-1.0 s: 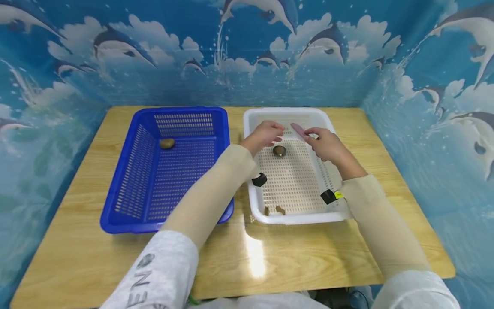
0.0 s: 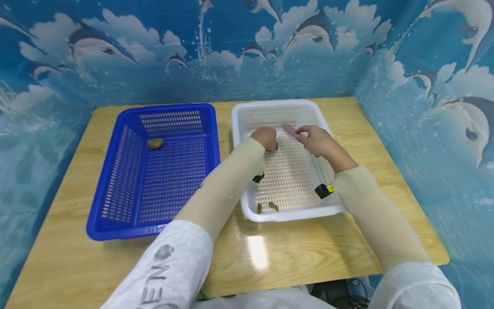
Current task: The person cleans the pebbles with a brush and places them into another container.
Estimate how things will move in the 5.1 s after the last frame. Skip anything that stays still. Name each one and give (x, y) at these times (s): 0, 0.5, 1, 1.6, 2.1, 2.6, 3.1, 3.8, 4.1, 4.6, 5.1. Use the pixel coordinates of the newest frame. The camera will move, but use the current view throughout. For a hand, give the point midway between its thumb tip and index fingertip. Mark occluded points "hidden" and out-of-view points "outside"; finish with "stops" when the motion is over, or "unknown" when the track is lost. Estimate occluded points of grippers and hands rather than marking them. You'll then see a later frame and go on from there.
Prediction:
pink scrub brush: (292, 132) (292, 130) (292, 130) (288, 120) (281, 112) (277, 117) (279, 118) (283, 113) (281, 117) (285, 113) (283, 113)
dark round pebble: (275, 147) (277, 143) (279, 140) (274, 129) (271, 126) (270, 126) (271, 126) (272, 119) (273, 124) (276, 122) (279, 123)
left hand: (272, 145) (271, 151) (280, 143) (277, 125) (273, 124) (273, 124) (276, 125) (276, 117) (281, 125) (280, 120) (279, 114)
right hand: (295, 133) (295, 132) (296, 131) (290, 122) (286, 114) (283, 119) (285, 119) (291, 116) (287, 118) (290, 116) (288, 114)

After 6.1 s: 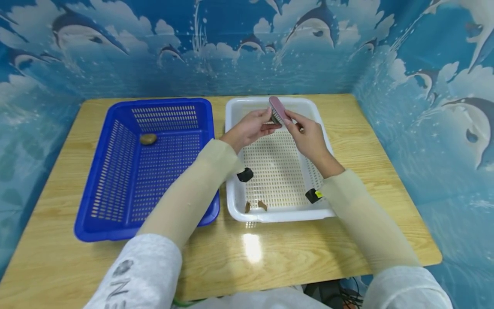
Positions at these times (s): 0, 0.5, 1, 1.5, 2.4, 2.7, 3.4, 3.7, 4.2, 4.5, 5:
dark round pebble: (275, 119) (274, 119) (271, 120) (267, 117) stops
left hand: (274, 109) (274, 112) (271, 112) (266, 111) (268, 109) stops

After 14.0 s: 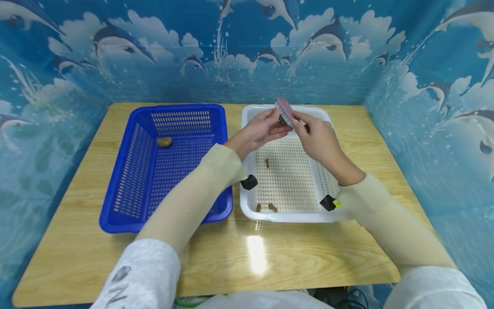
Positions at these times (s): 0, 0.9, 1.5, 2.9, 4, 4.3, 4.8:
pink scrub brush: (286, 112) (285, 114) (292, 117) (294, 119) (283, 115) (280, 115) (279, 112)
dark round pebble: (283, 121) (281, 120) (279, 117) (274, 119) (273, 120) (274, 121) (270, 118)
right hand: (293, 114) (291, 116) (296, 119) (299, 122) (288, 119) (285, 118) (284, 115)

